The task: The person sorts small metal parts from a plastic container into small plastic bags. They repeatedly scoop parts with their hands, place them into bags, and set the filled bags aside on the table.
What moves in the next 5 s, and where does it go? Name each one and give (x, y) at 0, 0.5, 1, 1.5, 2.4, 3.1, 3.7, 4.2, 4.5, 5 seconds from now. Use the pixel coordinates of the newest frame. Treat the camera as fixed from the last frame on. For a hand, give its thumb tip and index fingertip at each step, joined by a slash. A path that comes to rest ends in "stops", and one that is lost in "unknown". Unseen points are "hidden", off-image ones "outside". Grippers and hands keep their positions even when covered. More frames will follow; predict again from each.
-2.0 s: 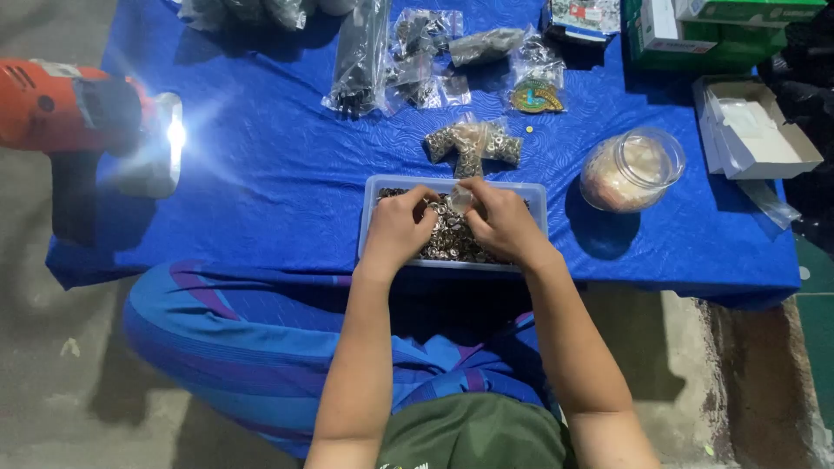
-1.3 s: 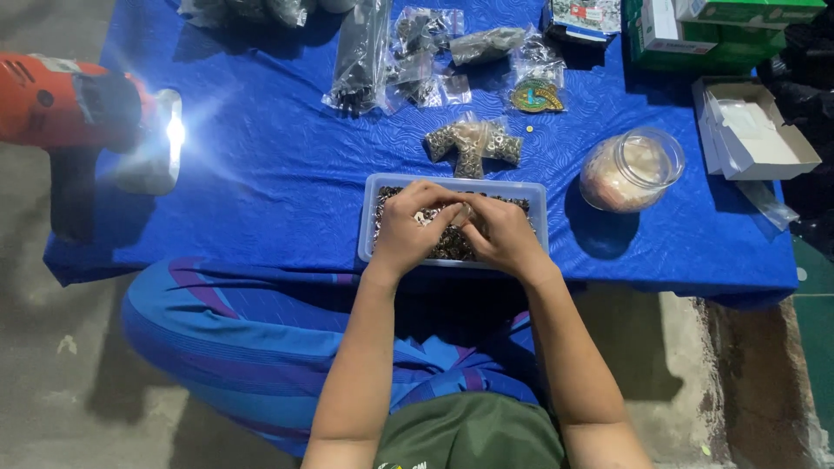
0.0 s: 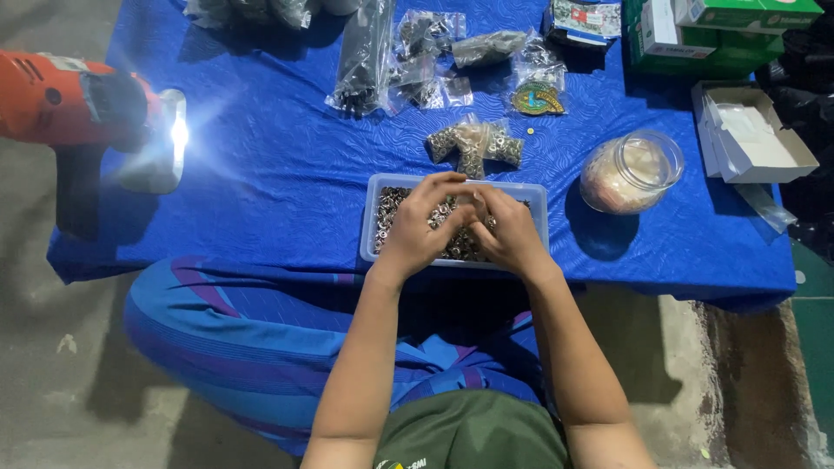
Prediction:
small clear bag of metal parts: (480, 208) (507, 214) (486, 209) (509, 207) (502, 207) (488, 216) (477, 222) (480, 224) stops
left hand: (474, 208)/(475, 192) (470, 230)/(472, 204) (461, 220)/(466, 207) (467, 233)/(468, 215) (469, 223)/(475, 213) (469, 217)/(470, 210) (474, 212)/(471, 201) (479, 220)/(478, 214) (479, 209)/(480, 216) (479, 213)/(473, 215)
right hand: (468, 217)/(464, 192) (499, 209)/(505, 210) (487, 222)/(498, 213) (506, 196)/(507, 205) (501, 211)/(500, 198) (461, 232)/(478, 191) (462, 238)/(472, 204) (469, 237)/(472, 208) (473, 242)/(473, 208) (473, 234)/(481, 203)

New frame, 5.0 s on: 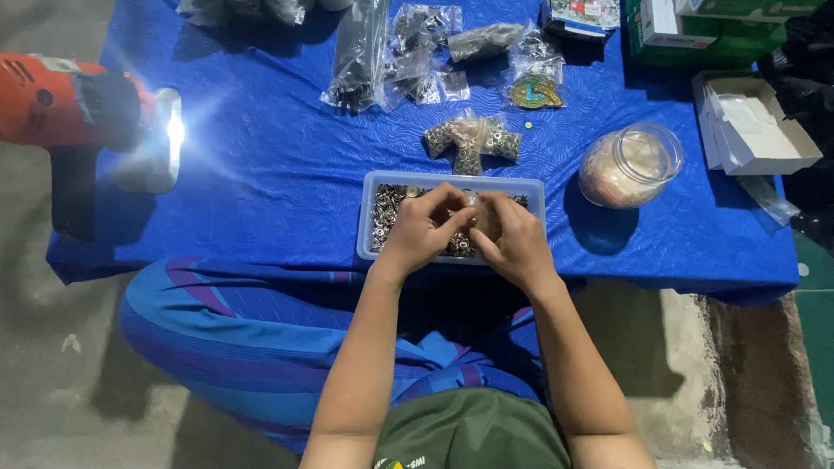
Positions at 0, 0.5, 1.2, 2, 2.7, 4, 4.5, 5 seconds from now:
small clear bag of metal parts: (482, 218) (474, 209) (468, 214) (470, 198) (490, 194) (449, 204) (435, 210) (437, 212)
left hand: (475, 209)/(469, 212) (480, 218)/(476, 211) (426, 241)/(431, 232) (433, 244)/(433, 234) (443, 323)/(446, 301) (441, 211)/(431, 207) (423, 217)/(415, 215) (430, 215)/(420, 218)
right hand: (470, 230)/(478, 199) (471, 227)/(473, 204) (472, 232)/(477, 214) (466, 208)/(481, 202) (482, 195)/(486, 192) (442, 226)/(453, 203) (476, 290)/(491, 298) (551, 273)/(559, 281)

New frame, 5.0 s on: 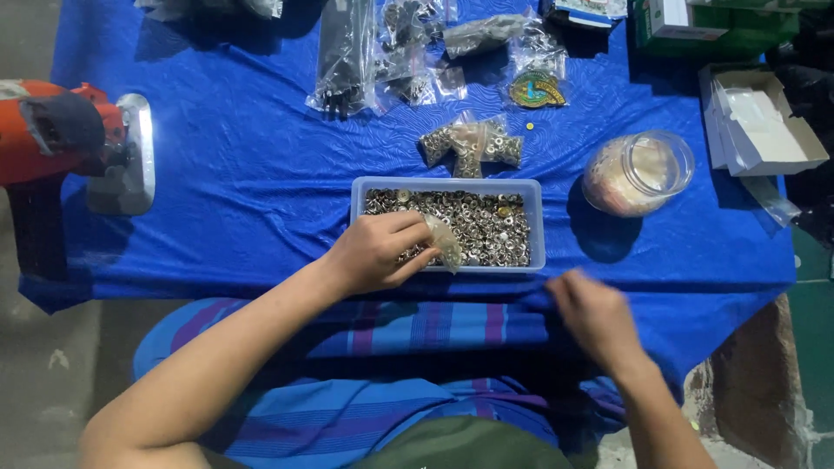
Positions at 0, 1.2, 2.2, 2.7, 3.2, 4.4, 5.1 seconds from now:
small clear bag of metal parts: (442, 242) (446, 245) (450, 246) (447, 249) (454, 236) (462, 287) (464, 287)
left hand: (434, 246)/(423, 248) (434, 257)/(423, 253) (437, 256)/(422, 255) (434, 259)/(421, 256) (455, 250)/(452, 244) (469, 282)/(468, 273) (471, 284)/(469, 275)
right hand: (554, 287)/(563, 295) (627, 314)/(630, 282) unknown

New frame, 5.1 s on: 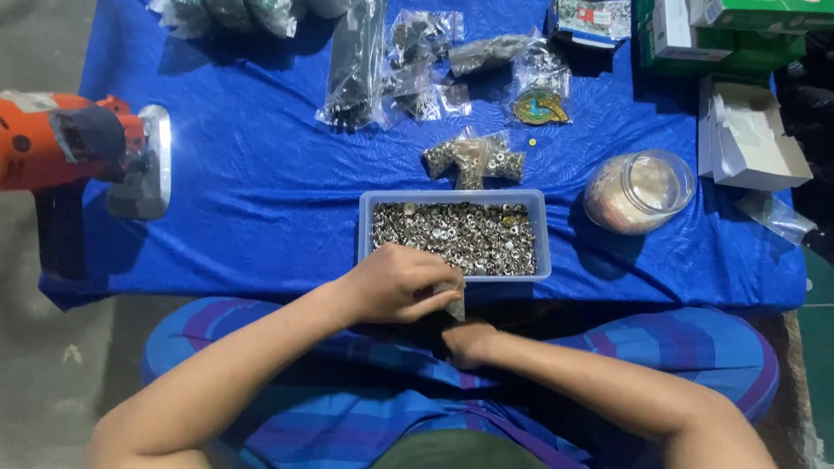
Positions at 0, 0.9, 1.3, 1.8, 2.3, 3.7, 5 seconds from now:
small clear bag of metal parts: (452, 297) (427, 279) (432, 287) (479, 287) (503, 266) (479, 228) (708, 266)
left hand: (459, 294)/(457, 285) (433, 273)/(431, 269) (438, 290)/(436, 281) (490, 302)/(488, 285) (456, 257)/(450, 253) (457, 251)/(461, 227) (717, 271)/(723, 260)
right hand: (447, 361)/(450, 355) (442, 334)/(447, 335) (468, 366)/(477, 365) (465, 296)/(468, 280) (486, 274)/(482, 257) (476, 240)/(479, 223) (727, 263)/(734, 251)

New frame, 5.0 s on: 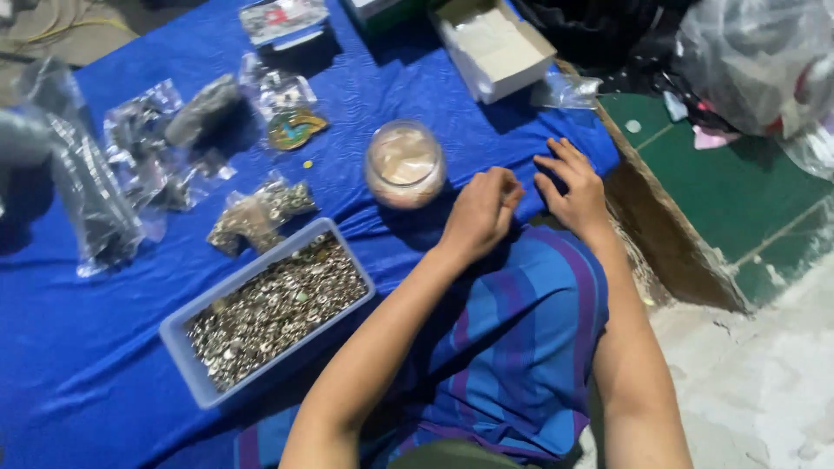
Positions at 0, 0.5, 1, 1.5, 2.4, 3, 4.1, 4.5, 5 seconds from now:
small clear bag of metal parts: (507, 195) (511, 195) (502, 214) (475, 216) (507, 209) (510, 204) (452, 288) (248, 377) (209, 403)
flat clear plastic bag: (567, 91) (567, 91) (540, 77) hidden hidden hidden hidden hidden hidden
left hand: (517, 195)/(514, 184) (528, 199)/(523, 189) (513, 215)/(508, 202) (480, 224)/(479, 212) (528, 216)/(523, 209) (531, 205)/(527, 203) (471, 298)/(469, 293) (274, 376)/(270, 361) (239, 405)/(231, 388)
right hand: (536, 172)/(535, 159) (565, 127)/(582, 107) (543, 90)/(541, 91) (429, 152)/(422, 138) (580, 110)/(580, 110) (573, 64)/(564, 90) (568, 149)/(564, 134) (338, 343)/(320, 336) (290, 386)/(279, 387)

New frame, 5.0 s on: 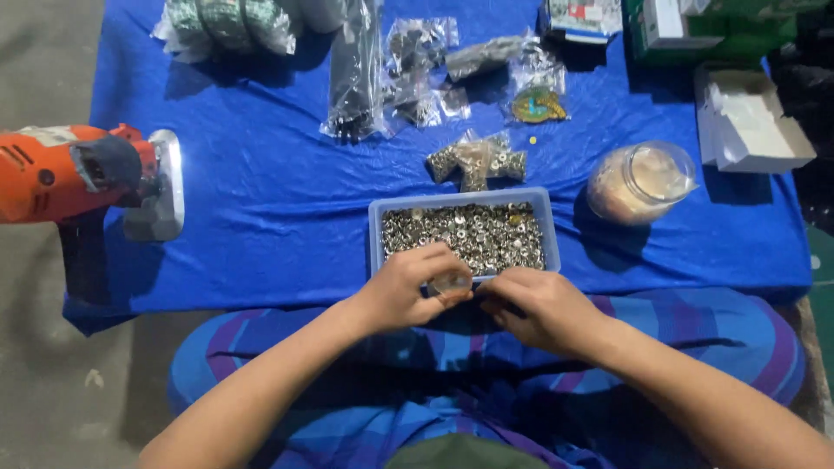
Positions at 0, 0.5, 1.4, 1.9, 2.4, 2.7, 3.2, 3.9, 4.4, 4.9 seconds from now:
small clear bag of metal parts: (446, 281) (463, 306) (502, 306) (508, 300) (531, 297) (539, 282) (528, 268) (458, 246) (443, 236) (459, 247)
left hand: (472, 296)/(469, 279) (489, 299)/(480, 283) (433, 244)/(424, 251) (434, 247)/(425, 256) (435, 247)/(425, 259) (445, 256)/(432, 264) (461, 286)/(444, 281) (476, 257)/(476, 234) (469, 237)/(463, 219) (481, 258)/(465, 234)
right hand: (492, 307)/(490, 302) (478, 324)/(475, 299) (498, 311)/(501, 300) (505, 303)/(510, 302) (530, 297)/(533, 294) (536, 287)/(544, 284) (528, 270)/(536, 269) (473, 255)/(472, 253) (480, 245)/(481, 239) (480, 258)/(479, 248)

